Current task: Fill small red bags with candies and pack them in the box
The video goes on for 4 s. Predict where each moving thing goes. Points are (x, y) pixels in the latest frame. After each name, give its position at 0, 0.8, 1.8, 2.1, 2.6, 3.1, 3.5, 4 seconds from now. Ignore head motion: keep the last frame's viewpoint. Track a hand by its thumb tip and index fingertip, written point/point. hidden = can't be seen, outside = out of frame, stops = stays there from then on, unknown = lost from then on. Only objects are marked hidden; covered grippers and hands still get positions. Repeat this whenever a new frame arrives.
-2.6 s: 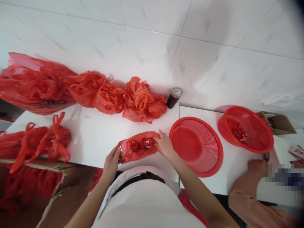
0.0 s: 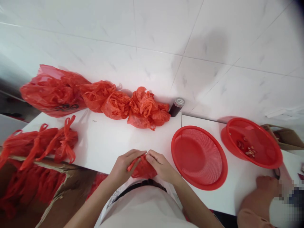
small red plastic bag: (143, 167) (139, 166) (136, 165) (136, 165) (132, 158) (136, 155) (101, 153) (78, 143)
left hand: (139, 158)/(147, 153) (127, 159)/(135, 155) (121, 155)/(124, 160) (117, 156)/(119, 163) (115, 161)/(118, 164) (132, 162)/(133, 157) (94, 151)/(95, 150) (125, 149)/(126, 146)
right hand: (146, 156)/(148, 164) (143, 166)/(148, 162) (150, 166)/(155, 162) (151, 164)/(156, 162) (149, 155)/(151, 160) (149, 151)/(150, 155) (155, 158)/(156, 161) (163, 151)/(163, 154)

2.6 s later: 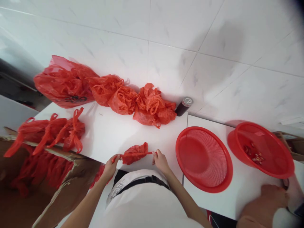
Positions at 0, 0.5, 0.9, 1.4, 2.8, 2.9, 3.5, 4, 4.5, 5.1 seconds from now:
small red plastic bag: (135, 153) (140, 151) (107, 145) (85, 135) stops
small red plastic bag: hidden hidden hidden hidden (158, 133) (159, 138) (149, 154) (146, 154) (151, 155) (145, 150)
red plastic colander basket: (204, 159) (204, 159) (204, 159) (204, 159) (204, 159) (204, 159) (204, 159) (203, 157) (211, 134) (257, 153)
red plastic colander basket: (262, 150) (262, 150) (262, 150) (262, 150) (262, 150) (262, 150) (262, 150) (262, 150) (262, 150) (244, 198)
left hand: (120, 155)/(122, 158) (136, 157)/(137, 152) (101, 143)/(101, 142) (130, 144)/(131, 141) (146, 138)/(148, 129) (143, 141)/(147, 137) (134, 143)/(137, 144) (131, 145)/(131, 145) (139, 146)/(139, 147) (138, 146)/(132, 143)
right hand: (154, 152)/(155, 157) (154, 148)/(154, 152) (160, 156)/(160, 158) (168, 150)/(168, 152) (173, 142)/(169, 136) (181, 145)/(176, 141) (164, 160)/(159, 156) (188, 181)/(186, 181) (190, 150)/(195, 142) (203, 173)/(210, 168)

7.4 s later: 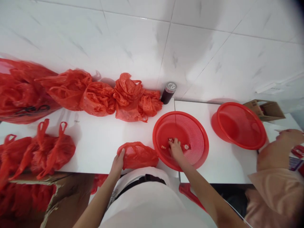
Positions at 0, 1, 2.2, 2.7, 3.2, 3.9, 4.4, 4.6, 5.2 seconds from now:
small red plastic bag: (138, 156) (127, 154) (132, 150) (132, 149) (131, 150) (129, 153) (115, 153) (103, 160) (113, 158)
handful of wrapped candies: (171, 144) (135, 150) (133, 143) (133, 143) (133, 143) (131, 144) (121, 147) hidden hidden
handful of wrapped candies: hidden (174, 152) (164, 148) (162, 136) (127, 153) (126, 154) (112, 153) hidden hidden
left hand: (124, 148)/(128, 151) (108, 151)/(110, 153) (117, 154)/(113, 149) (115, 154)/(111, 152) unknown
right hand: (171, 147)/(168, 141) (140, 156)/(136, 146) (166, 151)/(165, 142) (158, 139)/(157, 136) (136, 149)/(134, 135) (154, 142)/(153, 138) (144, 141)/(138, 141) (132, 158)/(124, 160) (150, 138)/(145, 136)

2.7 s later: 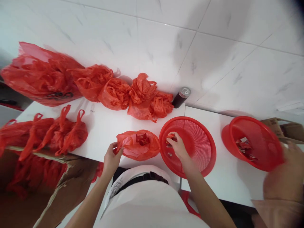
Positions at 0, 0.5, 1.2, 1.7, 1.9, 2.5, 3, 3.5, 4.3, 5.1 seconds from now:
small red plastic bag: (139, 144) (139, 146) (138, 147) (128, 143) (118, 147) (131, 144) (132, 177) (135, 159) (130, 153) (135, 172)
handful of wrapped candies: (143, 139) (143, 139) (140, 139) (132, 140) hidden hidden hidden hidden hidden hidden
handful of wrapped candies: (171, 137) (136, 147) (135, 148) (124, 144) hidden hidden hidden hidden hidden hidden
right hand: (166, 139)/(165, 137) (145, 144)/(144, 132) (161, 141)/(161, 138) (154, 138)/(148, 137) (144, 151)/(137, 151) (163, 135)/(158, 133) (127, 180)/(114, 176) (131, 182)/(125, 179) (163, 139)/(160, 143) (132, 171)/(138, 170)

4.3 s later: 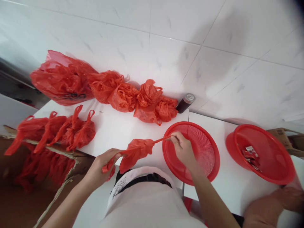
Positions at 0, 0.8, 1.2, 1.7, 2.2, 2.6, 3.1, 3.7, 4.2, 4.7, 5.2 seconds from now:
small red plastic bag: (136, 152) (140, 171) (143, 170) (148, 151) (139, 159) (99, 134) (94, 130) stops
red plastic colander basket: (261, 154) (261, 154) (261, 154) (261, 154) (261, 154) (261, 154) (261, 154) (261, 154) (272, 153) (284, 151) (180, 126)
red plastic colander basket: (191, 153) (191, 153) (191, 153) (191, 153) (191, 153) (191, 153) (190, 154) (200, 142) (242, 134) stops
left hand: (123, 156)/(130, 154) (132, 157)/(134, 163) (127, 158)/(127, 167) (120, 157)/(120, 169) (128, 164)/(130, 164) (92, 136)/(93, 135) (146, 158)/(146, 156) (150, 148)/(148, 146) (151, 149)/(149, 147) (151, 150)/(150, 148) (149, 150)/(148, 148)
right hand: (170, 139)/(167, 143) (140, 166)/(145, 167) (153, 156)/(160, 159) (161, 146)/(168, 154) (144, 155)/(149, 157) (161, 153)/(161, 152) (188, 158)/(187, 158) (212, 162)/(209, 163) unknown

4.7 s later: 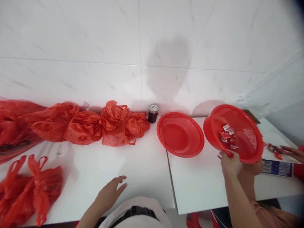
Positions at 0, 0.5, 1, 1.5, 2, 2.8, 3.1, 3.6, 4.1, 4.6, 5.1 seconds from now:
small red plastic bag: (114, 111) (114, 111) (114, 111) (114, 111) (116, 112) (123, 165) (127, 165) (125, 185) (122, 178) (110, 188) (123, 183)
red plastic colander basket: (234, 134) (148, 143) (170, 143) (173, 152) stops
red and white candy packets: (227, 132) (227, 132) (227, 132) (227, 132) (227, 132) (227, 132) (227, 132) (227, 132) (227, 132) (227, 132) (178, 147)
left hand: (125, 183)/(126, 178) (122, 185)/(122, 180) (116, 187)/(118, 182) (122, 175)/(124, 172) (112, 185)/(115, 182) (114, 167)/(118, 169) (95, 175)/(99, 177) (122, 183)/(123, 174) (112, 184)/(111, 185) (87, 179)/(88, 182) (103, 183)/(102, 177)
right hand: (221, 150)/(227, 151) (167, 179)/(166, 173) (171, 174)/(173, 170) (150, 165)/(150, 162) (120, 124)/(118, 122) (131, 153)/(135, 151) (157, 151)/(161, 150) (134, 165)/(138, 163) (131, 174)/(129, 172) (133, 188)/(133, 175) (164, 150)/(167, 141)

